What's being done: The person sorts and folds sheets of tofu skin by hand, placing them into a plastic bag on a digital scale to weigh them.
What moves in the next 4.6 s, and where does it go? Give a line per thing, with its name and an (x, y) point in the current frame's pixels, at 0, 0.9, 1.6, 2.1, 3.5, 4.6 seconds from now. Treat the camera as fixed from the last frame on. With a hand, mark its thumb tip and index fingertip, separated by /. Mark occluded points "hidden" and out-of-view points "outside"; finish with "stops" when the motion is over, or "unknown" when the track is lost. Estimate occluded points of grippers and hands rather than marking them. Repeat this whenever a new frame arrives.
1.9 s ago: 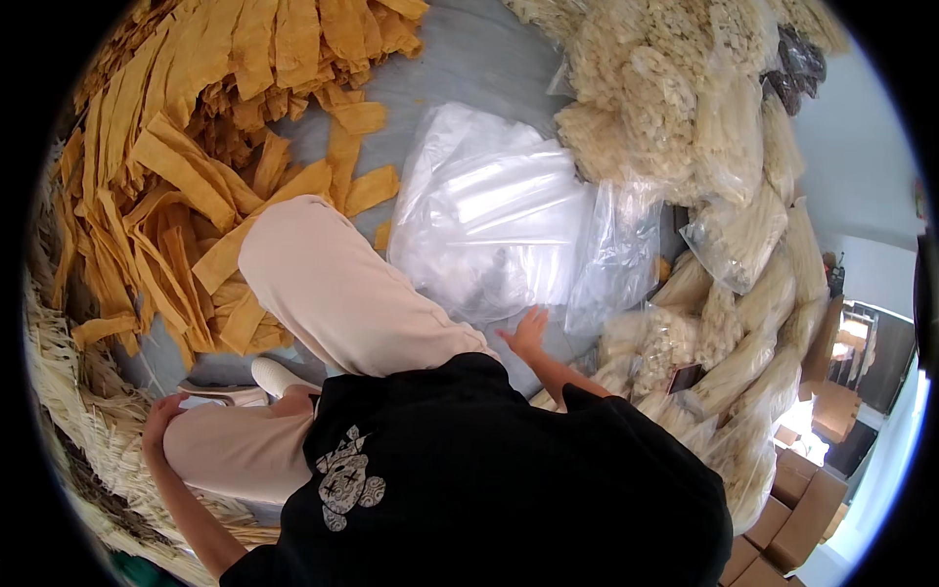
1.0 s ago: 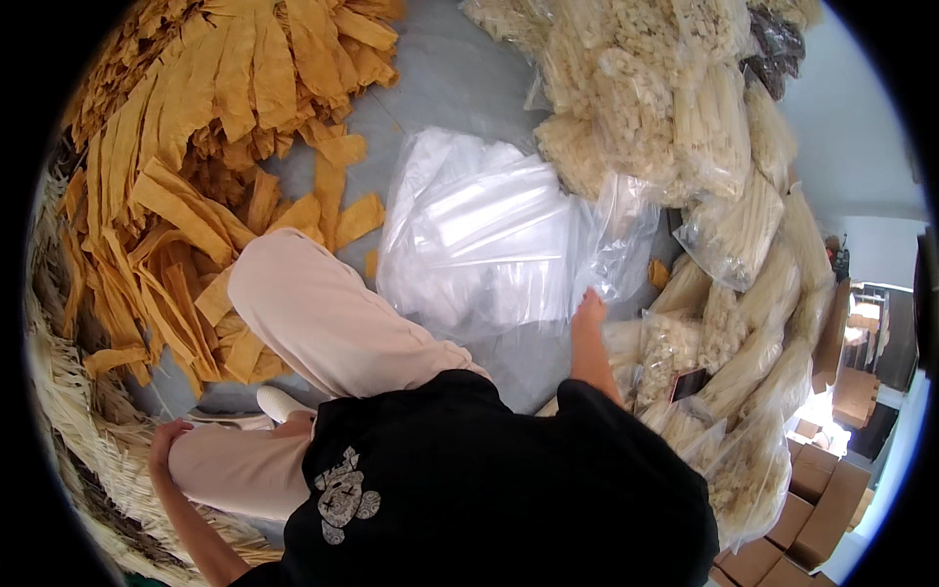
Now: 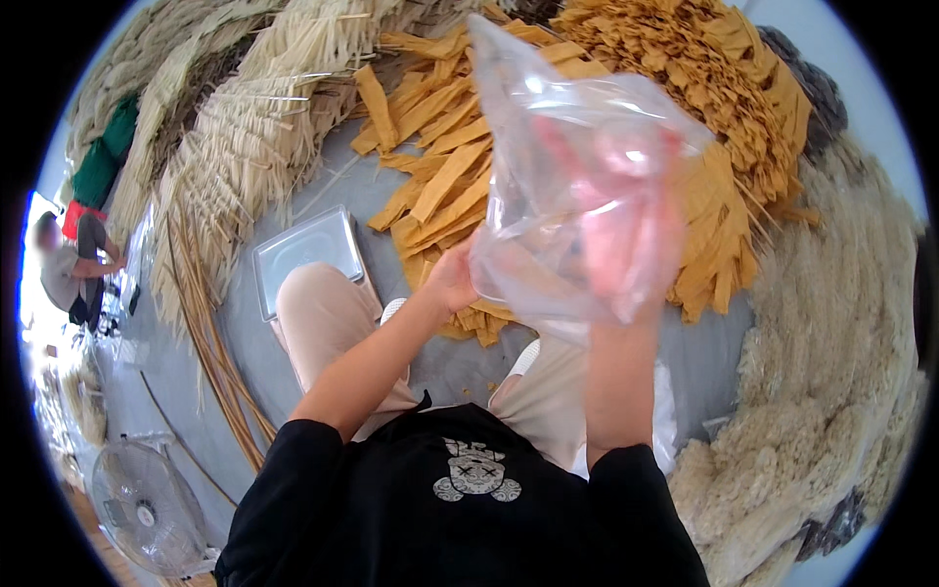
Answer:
clear plastic bag: (575, 191) (460, 253) (468, 268) (428, 195) (355, 177) (443, 211)
bundle of tofu skin sheets: hidden hidden (515, 272) (515, 272) (504, 334) (453, 299)
left hand: (468, 228)/(495, 235) (452, 263)/(465, 266) (430, 270)/(437, 276) (296, 158)/(303, 151) (280, 140)/(281, 147) (446, 306)/(468, 294)
right hand: (671, 168)/(653, 131) (468, 287)/(469, 278) (467, 262)/(467, 266) (560, 156)/(563, 161) (481, 336)/(470, 312) (443, 263)/(440, 245)

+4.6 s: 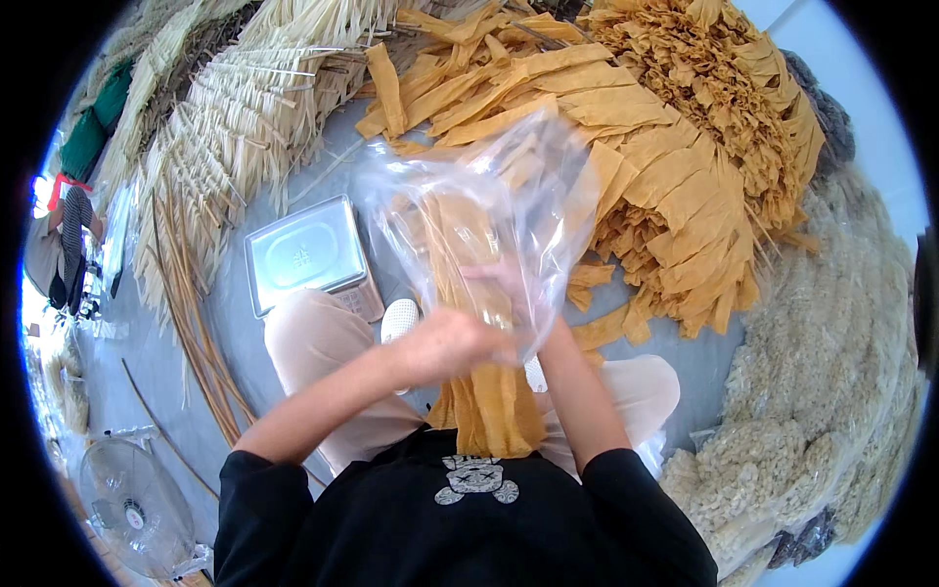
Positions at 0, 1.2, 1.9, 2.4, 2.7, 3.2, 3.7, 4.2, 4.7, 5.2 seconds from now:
clear plastic bag: (484, 227) (466, 248) (481, 250) (464, 293) (413, 321) (412, 330) (448, 322) (457, 283) (455, 339) (455, 272)
bundle of tofu skin sheets: (477, 316) (477, 342) (473, 331) (469, 356) (446, 366) (444, 362) (466, 373) (471, 327) (458, 367) (487, 328)
left hand: (477, 329)/(501, 318) (437, 337)/(445, 312) (433, 366)/(448, 351) (431, 393)/(438, 384) (432, 420)/(453, 404) (433, 434)/(458, 418) (414, 419)/(416, 410) (396, 340)/(399, 351) (436, 373)/(436, 384) (417, 282)/(424, 295)
right hand: (468, 276)/(462, 253) (470, 316)/(480, 285) (466, 304)/(501, 265) (467, 310)/(493, 281) (462, 325)/(465, 318) (455, 330)/(450, 320) (504, 404)/(512, 402) (533, 357)/(539, 367) (508, 364)/(513, 368) (517, 285)/(514, 296)

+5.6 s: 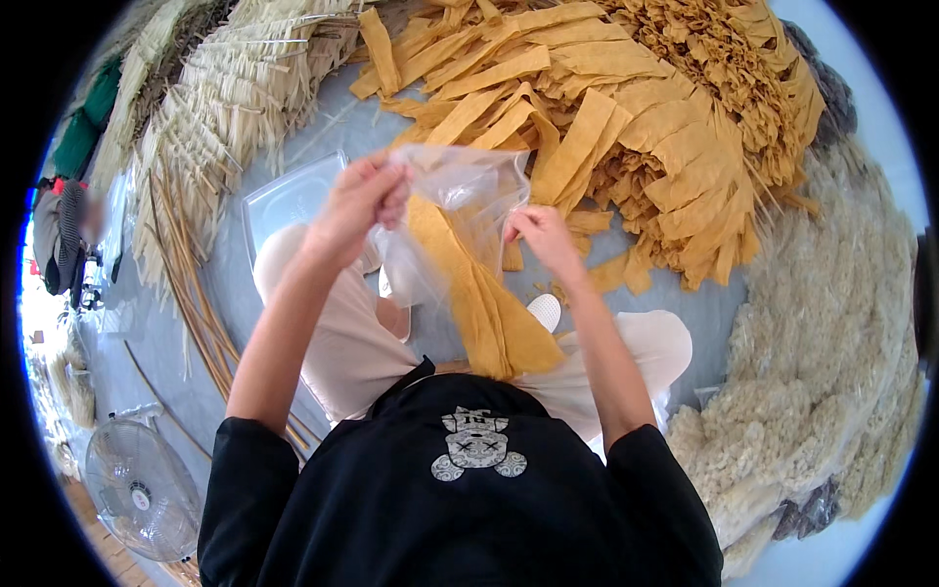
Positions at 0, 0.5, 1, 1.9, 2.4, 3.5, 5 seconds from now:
clear plastic bag: (455, 227) (455, 257) (349, 143) (349, 147) (320, 155) (312, 153) (281, 177)
bundle of tofu skin sheets: (481, 301) (446, 286) (438, 226) (379, 170) (348, 172) (349, 178) (289, 182)
small stack of tofu skin sheets: (577, 154) (577, 154) (577, 154) (576, 157) (415, 173) (358, 164) hidden
stack of tofu skin sheets: hidden hidden hidden (477, 129) (477, 129) (477, 161) (420, 135)
left hand: (401, 167)/(409, 180) (420, 331)/(422, 338) (216, 53)/(229, 37) (324, 106)/(327, 127) (328, 113)/(321, 134) (293, 123)/(296, 148) (431, 119)/(422, 116)
right hand: (518, 219)/(515, 237) (511, 372)/(513, 385) (487, 166)/(483, 182) (563, 180)/(579, 176) (488, 193)/(482, 171) (538, 123)/(546, 107) (442, 174)/(451, 139)

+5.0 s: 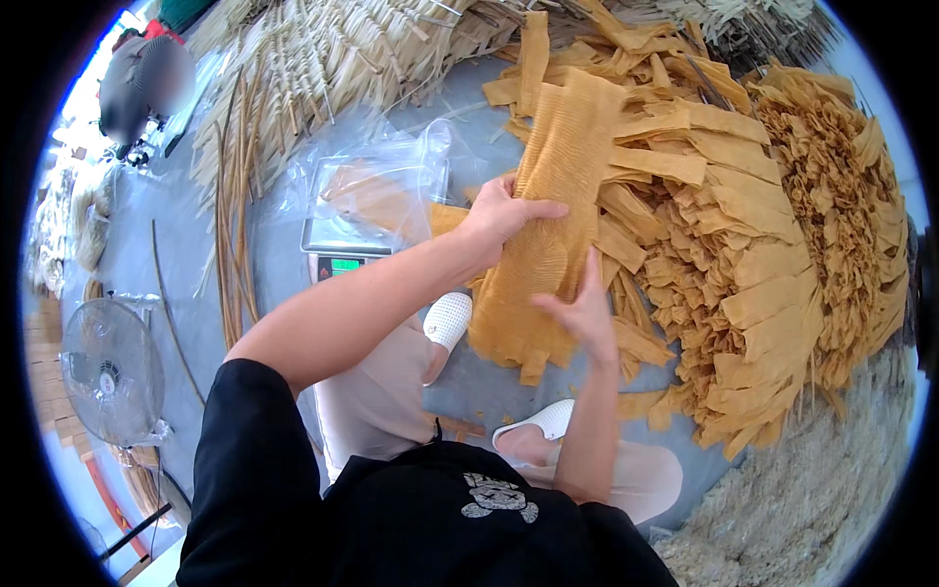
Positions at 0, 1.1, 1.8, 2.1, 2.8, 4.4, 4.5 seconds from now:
clear plastic bag: (367, 191) (392, 185) (393, 204) (380, 201) (371, 215) stops
stack of tofu skin sheets: (546, 220) (450, 232) (450, 232) (450, 232) (450, 232) hidden hidden
thick bundle of tofu skin sheets: (536, 311) (536, 311) (537, 303) (542, 327) (626, 371) (557, 336) (559, 338)
left hand: (569, 217)/(557, 196) (412, 143)/(389, 148) (433, 148)/(409, 150) (432, 149)/(412, 144) (523, 181)/(504, 119) (538, 284)/(556, 290) (542, 285)/(557, 292)
right hand: (548, 282)/(574, 236) (551, 249)/(576, 234) (533, 309)/(577, 302) (540, 330)/(559, 316) (631, 396)/(656, 361) (527, 420)/(561, 371) (525, 422)/(553, 370)

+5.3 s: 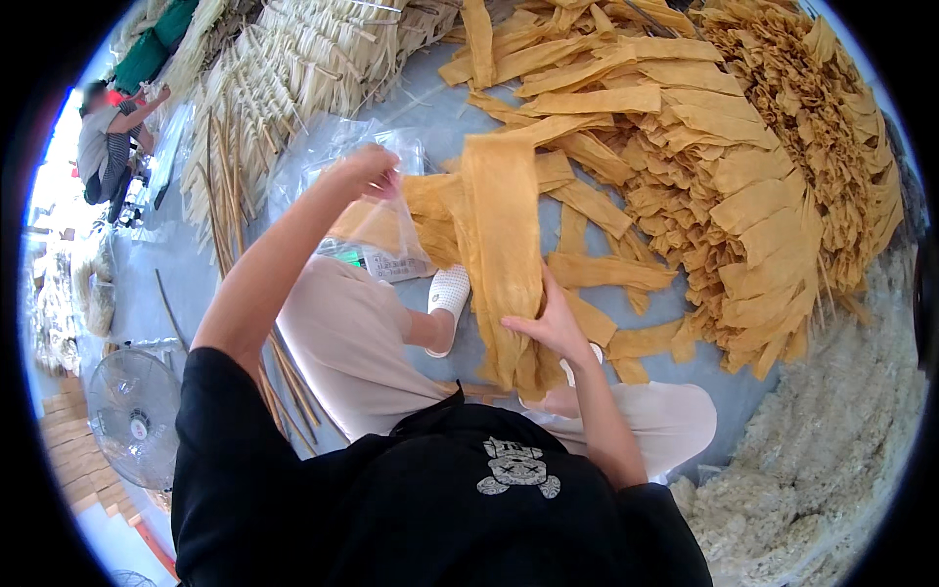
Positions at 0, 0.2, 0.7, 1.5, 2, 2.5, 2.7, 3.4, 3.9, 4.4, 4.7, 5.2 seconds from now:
clear plastic bag: (352, 205) (332, 187) (332, 186) (339, 176) (372, 177) (367, 174) (359, 177) (367, 175) (346, 177) (362, 168) (378, 154) (362, 167)
thick bundle of tofu skin sheets: (502, 264) (461, 238) (412, 213) (434, 160) stops
narrow tofu skin sheet: (605, 271) (605, 271) (605, 271) (605, 271) (591, 189) (480, 138) (413, 135) hidden hidden hidden hidden hidden
wide tofu skin sheet: hidden hidden (540, 307) (540, 307) (540, 307) (540, 307) (540, 307) (538, 320) (594, 120) (414, 142) (418, 150) (418, 150)
left hand: (399, 159)/(396, 166) (375, 129)/(381, 136) (367, 121)/(373, 126) (294, 119)/(303, 114) (351, 106)/(357, 103) (380, 121)/(385, 117) (358, 122)/(364, 116) (351, 115)/(359, 111) (367, 119)/(370, 115) (356, 122)/(361, 117) (372, 104)/(379, 101) (359, 121)/(363, 119)
right hand: (505, 320)/(530, 257) (478, 288)/(487, 221) (445, 246)/(423, 188) (598, 278)/(600, 250) (610, 222)/(617, 203) (401, 155)/(391, 142) (425, 138)/(415, 123) (541, 339)/(546, 307) (613, 127)/(617, 122) (418, 189)/(420, 184) (565, 228)/(571, 227) (538, 198)/(538, 196)

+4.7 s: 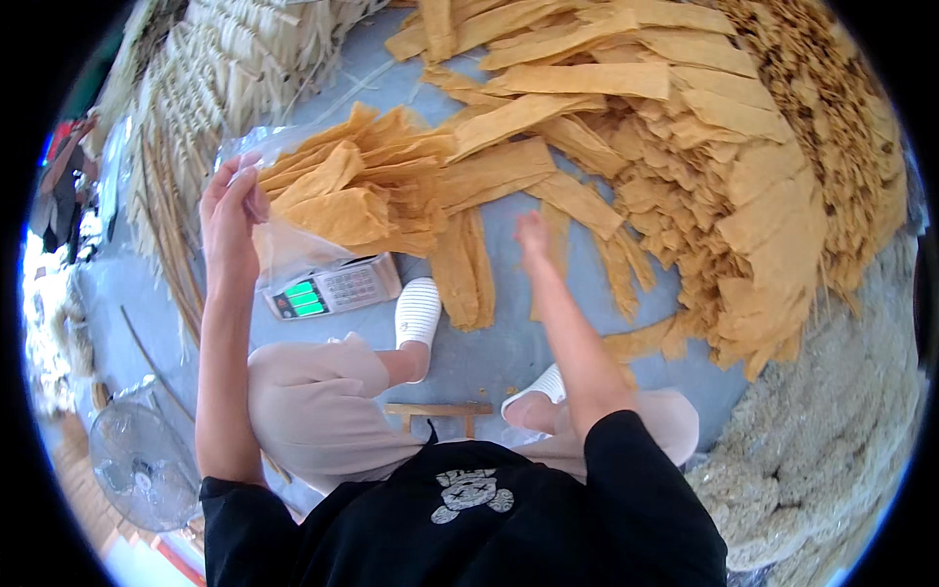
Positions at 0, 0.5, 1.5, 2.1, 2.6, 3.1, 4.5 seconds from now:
clear plastic bag: (279, 220) (269, 234) (257, 253) (252, 253) (268, 253) (264, 279) (264, 279)
long folded tofu skin sheet: (491, 173) (477, 173) (524, 239) (534, 302) (572, 405) (547, 483) (626, 573)
left hand: (250, 168)/(260, 156) (243, 191)/(249, 183) (266, 188)/(269, 178) (293, 181)/(292, 178) (294, 168)/(287, 163) (377, 170)/(303, 108) (516, 352)/(523, 339)
right hand: (524, 218)/(530, 213) (487, 189)/(488, 186) (564, 206)/(562, 210) (591, 230)/(600, 224) (600, 245)/(595, 235) (571, 289)/(582, 266) (542, 368)/(556, 359)

